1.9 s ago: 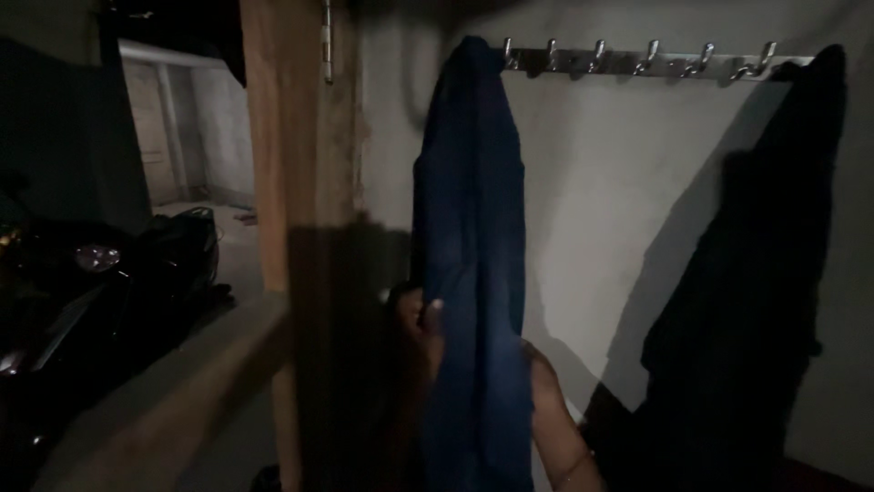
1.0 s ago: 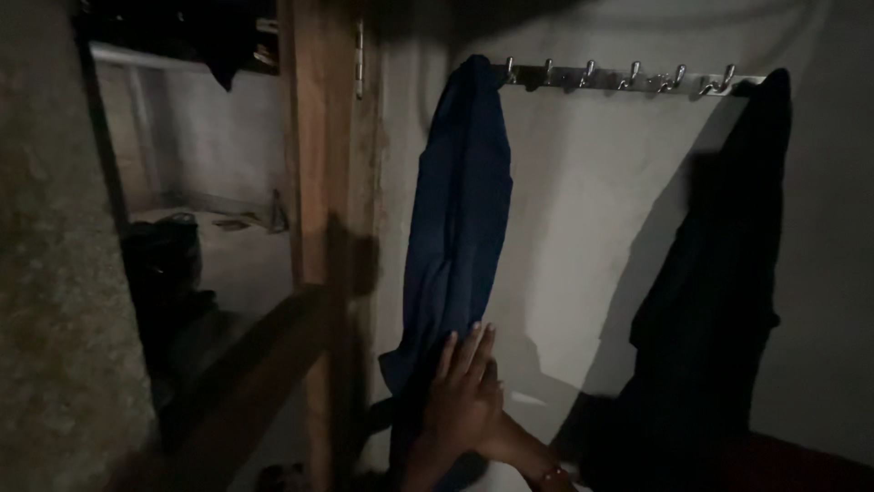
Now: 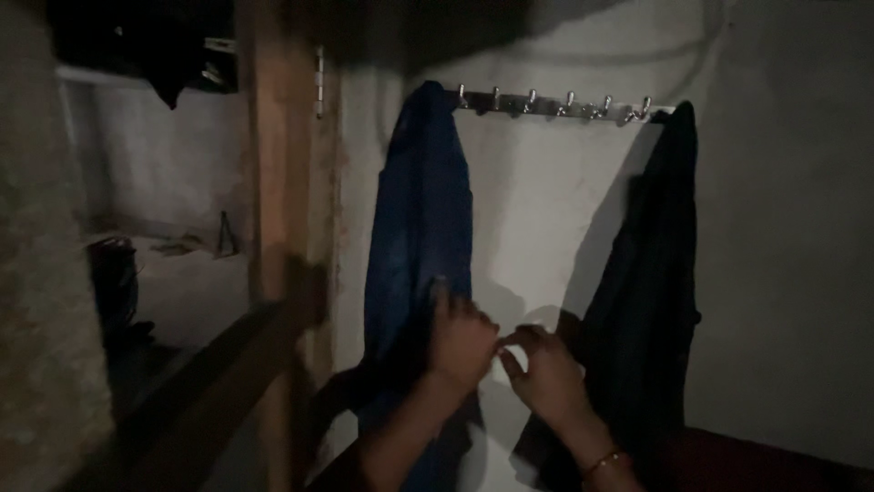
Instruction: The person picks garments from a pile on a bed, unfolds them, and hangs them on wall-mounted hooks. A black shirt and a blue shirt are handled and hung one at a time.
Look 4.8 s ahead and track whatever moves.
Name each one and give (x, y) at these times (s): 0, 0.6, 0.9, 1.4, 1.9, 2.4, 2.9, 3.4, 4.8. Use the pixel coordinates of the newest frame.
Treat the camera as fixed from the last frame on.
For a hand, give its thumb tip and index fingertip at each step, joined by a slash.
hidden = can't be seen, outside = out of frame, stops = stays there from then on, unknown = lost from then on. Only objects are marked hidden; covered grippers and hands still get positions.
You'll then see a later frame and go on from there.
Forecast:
left hand: (492, 342)/(477, 326) (633, 394)/(645, 375) outside outside unknown
right hand: (505, 355)/(509, 341) (659, 417)/(676, 385) outside outside unknown

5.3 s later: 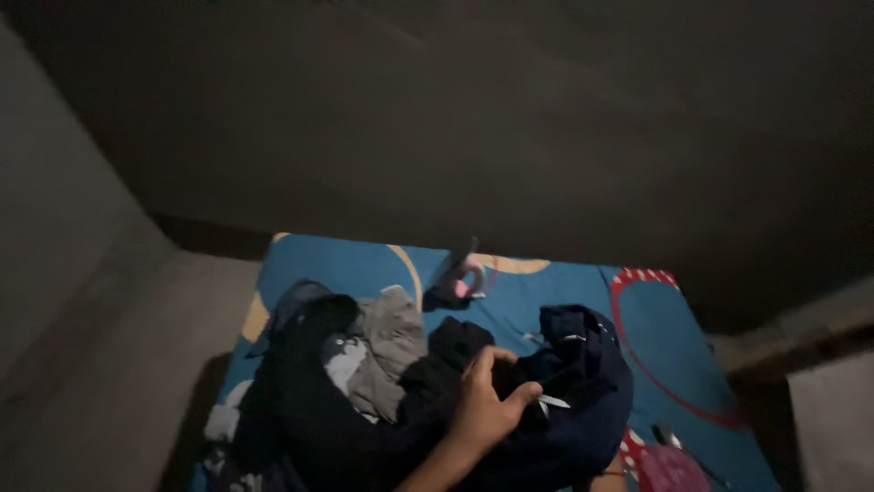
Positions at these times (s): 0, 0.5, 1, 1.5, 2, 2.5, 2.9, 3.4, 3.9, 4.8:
navy drawstring trousers: (567, 403) (600, 431) (540, 397) (532, 404) (672, 417) (706, 414) (739, 447) (622, 463) outside outside
left hand: (538, 387)/(519, 367) (605, 459)/(562, 383) (397, 461)/(400, 436) (491, 331)/(531, 351) (548, 356)/(567, 353) (511, 352)/(502, 341) (563, 386)/(565, 376) (574, 421)/(576, 415) (577, 421)/(586, 425) (676, 399)/(659, 377)
right hand: (539, 339)/(520, 347) (622, 380)/(604, 389) (586, 336)/(571, 348) (580, 367)/(561, 364) (758, 418)/(730, 380) outside/(872, 409) (865, 437)/(833, 415) (764, 463)/(746, 459) (694, 489)/outside (839, 441)/(830, 445)

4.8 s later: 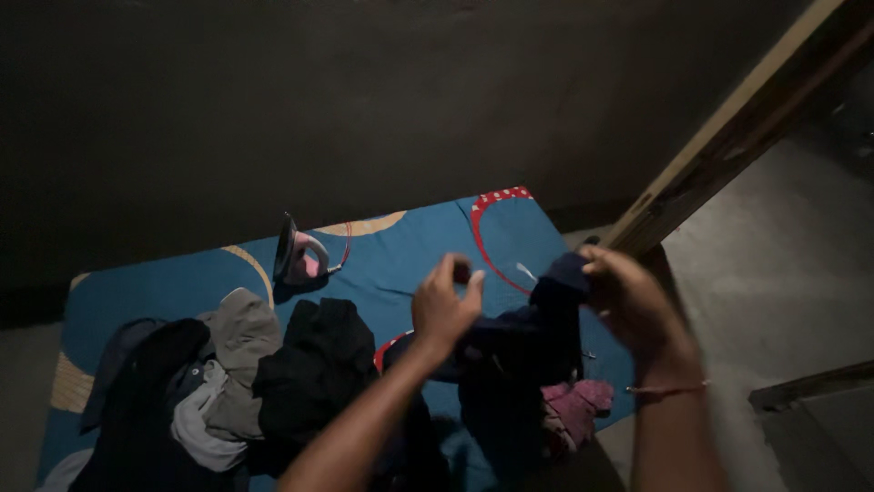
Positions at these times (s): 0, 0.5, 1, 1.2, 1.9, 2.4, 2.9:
navy drawstring trousers: (519, 348) (555, 324) (473, 314) (463, 365) (463, 309) (478, 315) (471, 314)
left hand: (485, 281)/(470, 269) (512, 290)/(502, 301) (484, 201)/(495, 230) (474, 271)/(469, 286) (428, 395)/(408, 383) (466, 394)/(462, 404) (474, 382)/(472, 381)
right hand: (591, 263)/(585, 268) (684, 139)/(678, 174) (526, 250)/(499, 284) (496, 328)/(490, 330) (479, 386)/(480, 405) (517, 386)/(482, 380) (480, 370)/(499, 371)

